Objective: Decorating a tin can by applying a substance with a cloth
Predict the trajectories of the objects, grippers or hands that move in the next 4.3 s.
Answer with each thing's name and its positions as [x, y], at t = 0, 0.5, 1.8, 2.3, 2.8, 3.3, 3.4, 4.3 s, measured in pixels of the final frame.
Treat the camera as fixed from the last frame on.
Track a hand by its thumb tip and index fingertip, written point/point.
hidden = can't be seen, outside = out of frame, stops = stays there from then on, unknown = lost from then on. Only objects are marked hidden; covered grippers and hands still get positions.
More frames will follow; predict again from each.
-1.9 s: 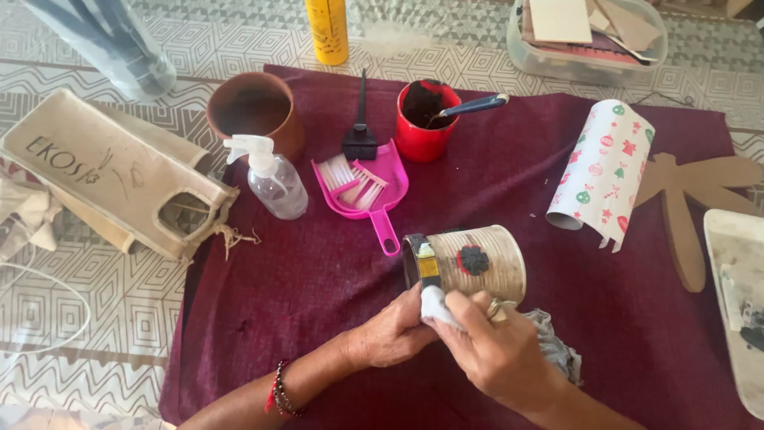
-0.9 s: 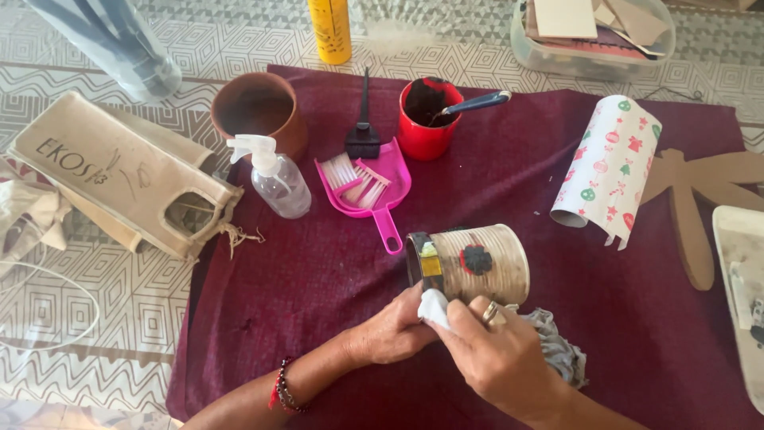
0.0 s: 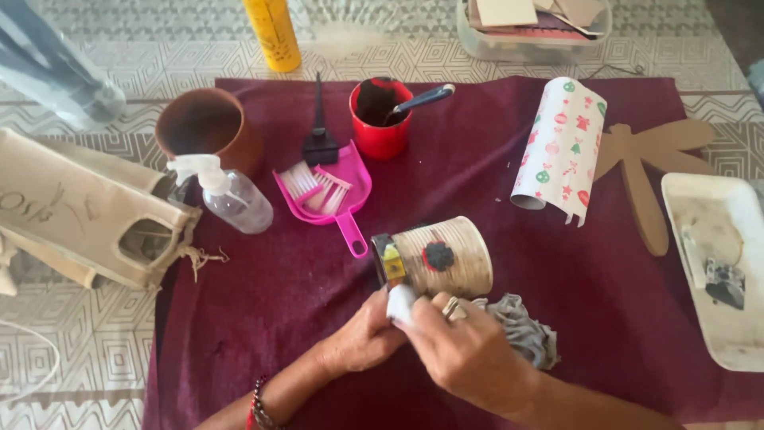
decorated cream tin can: [436, 260] [442, 265] [458, 280] [457, 286] stops
stained gray-white cloth: [514, 327] [520, 338] [545, 348] [534, 350] [532, 354] [530, 352] [532, 351] [635, 332]
left hand: [429, 324]/[428, 323] [414, 324]/[410, 329] [423, 353]/[436, 339] [421, 354]/[428, 346] [418, 354]/[419, 354] [426, 358]/[452, 325] [423, 356]/[448, 334] [444, 347]/[448, 329]
right hand: [418, 306]/[413, 308] [411, 317]/[408, 308] [420, 356]/[425, 306] [417, 355]/[433, 336] [424, 348]/[442, 359] [422, 353]/[438, 318] [426, 358]/[437, 323] [713, 313]/[724, 300]

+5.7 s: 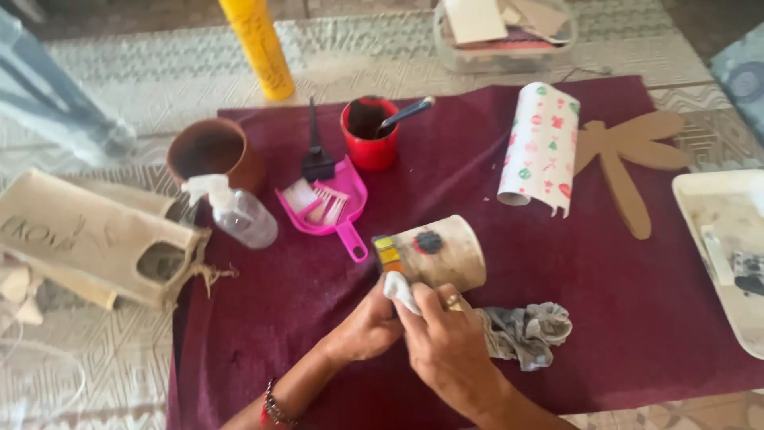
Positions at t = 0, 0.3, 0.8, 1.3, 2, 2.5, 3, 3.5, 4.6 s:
stained gray-white cloth: [521, 333] [512, 333] [512, 329] [514, 323] [505, 328] [506, 327] [502, 327] [508, 325] [517, 338]
left hand: [424, 323]/[421, 278] [425, 319]/[423, 278] [424, 331]/[427, 297] [423, 335]/[432, 308] [417, 311]/[422, 296] [411, 308]/[415, 301] [417, 308]/[422, 298] [423, 316]/[434, 291] [431, 338]/[442, 308]
right hand: [411, 311]/[393, 279] [411, 334]/[406, 302] [403, 309]/[398, 281] [409, 306]/[399, 278] [409, 309]/[393, 285] [416, 300]/[393, 277] [403, 311]/[398, 281] [425, 336]/[412, 307] [416, 318]/[407, 303]

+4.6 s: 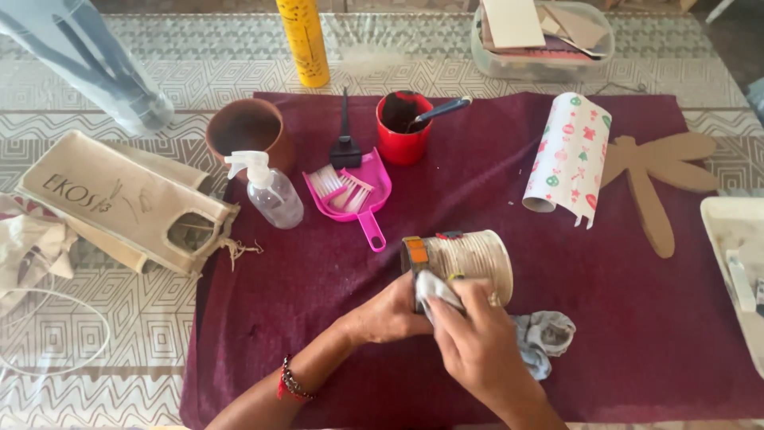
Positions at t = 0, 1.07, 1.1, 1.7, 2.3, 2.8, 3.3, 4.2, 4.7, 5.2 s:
left hand: [447, 334]/[460, 306] [439, 326]/[448, 328] [439, 326]/[448, 329] [429, 322]/[442, 326] [420, 326]/[427, 330] [418, 328]/[425, 334] [420, 321]/[427, 324] [426, 319]/[434, 315] [429, 320]/[438, 314] [430, 321]/[439, 310]
right hand: [437, 311]/[429, 295] [420, 320]/[420, 271] [422, 320]/[420, 268] [426, 311]/[420, 281] [431, 306]/[430, 301] [428, 318]/[435, 298] [428, 320]/[430, 279] [432, 330]/[427, 301] [426, 323]/[426, 301] [421, 302]/[412, 283]

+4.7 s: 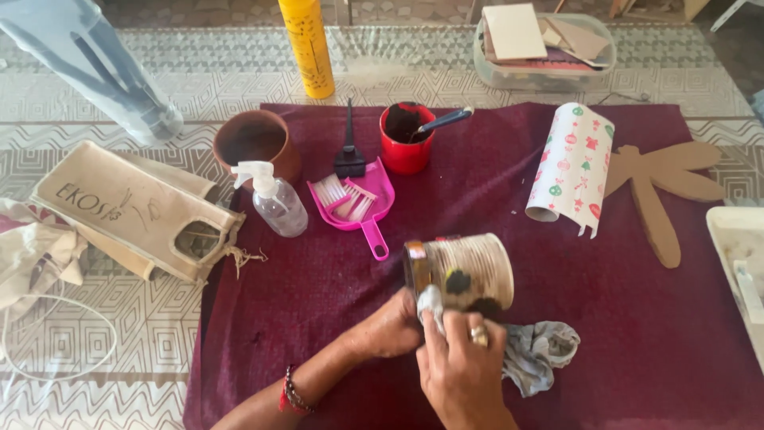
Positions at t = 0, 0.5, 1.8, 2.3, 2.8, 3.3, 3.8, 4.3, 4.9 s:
decorated cream tin can: [461, 274] [458, 274] [464, 280] [464, 281] [461, 278] [462, 278] [442, 267] [444, 267] [440, 260]
stained gray-white cloth: [534, 352] [531, 350] [535, 350] [534, 353] [531, 352] [533, 351] [519, 332] [523, 317] [477, 341]
left hand: [430, 329]/[439, 323] [431, 330]/[440, 319] [440, 332]/[451, 313] [443, 335]/[455, 312] [444, 334]/[457, 309] [448, 335]/[461, 308] [433, 321]/[446, 273] [442, 330]/[458, 293] [442, 317]/[453, 280]
right hand: [426, 333]/[426, 310] [421, 311]/[412, 292] [432, 333]/[421, 312] [433, 327]/[422, 308] [421, 320]/[412, 290] [424, 325]/[414, 291] [554, 312]/[550, 286] [538, 332]/[545, 332] [529, 289]/[548, 275]

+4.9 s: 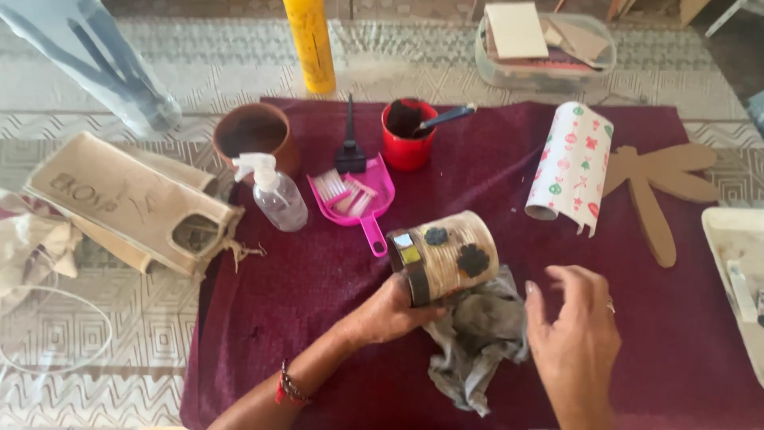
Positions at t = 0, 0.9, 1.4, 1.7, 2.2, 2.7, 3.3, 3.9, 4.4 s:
decorated cream tin can: [444, 257] [455, 260] [458, 266] [461, 261] [463, 269] [455, 265] [456, 269] [460, 276] [453, 267]
stained gray-white cloth: [480, 337] [445, 348] [423, 357] [435, 339] [437, 344] [429, 332] [425, 318] [403, 272] [448, 347]
left hand: [446, 313]/[457, 277] [450, 312]/[462, 291] [448, 308]/[459, 286] [398, 285]/[410, 269] [393, 285]/[405, 268] [392, 290]/[405, 270] [394, 299]/[407, 278] [451, 316]/[470, 283] [451, 327]/[472, 289]
right hand: [533, 286]/[552, 272] [457, 330]/[453, 318] [432, 328]/[428, 308] [434, 274]/[432, 253] [438, 273]/[431, 255] [435, 312]/[427, 290] [429, 325]/[422, 305] [403, 256]/[405, 238] [486, 345]/[465, 325]

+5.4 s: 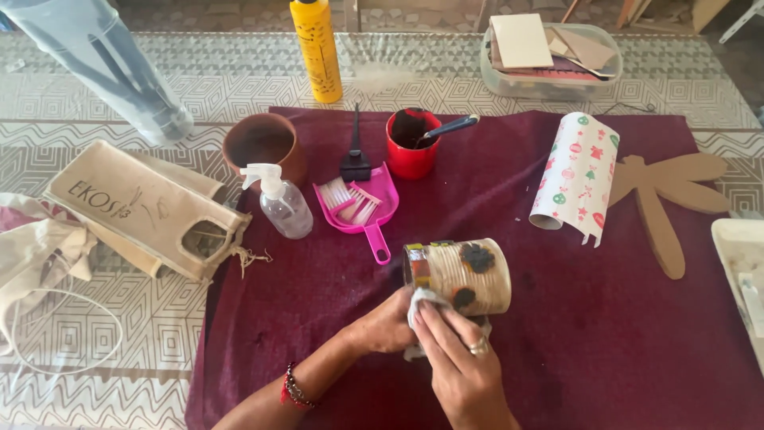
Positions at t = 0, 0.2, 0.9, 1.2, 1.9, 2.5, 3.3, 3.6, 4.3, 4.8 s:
stained gray-white cloth: [421, 317] [422, 318] [419, 311] [409, 298] [407, 292] [505, 340] [564, 343] [543, 344] [451, 352] [427, 317]
left hand: [451, 324]/[450, 317] [454, 326]/[453, 317] [454, 327]/[458, 314] [453, 325]/[458, 310] [456, 327]/[466, 308] [446, 331]/[462, 293] [441, 327]/[452, 292] [447, 329]/[464, 298] [451, 330]/[461, 326] [452, 345]/[460, 335]
right hand: [429, 331]/[416, 314] [428, 331]/[421, 311] [419, 305]/[418, 287] [410, 296]/[404, 280] [411, 289]/[398, 282] [599, 346]/[526, 302] [636, 318]/[641, 309] [563, 340]/[569, 324] [465, 343]/[479, 355] [426, 328]/[422, 310]

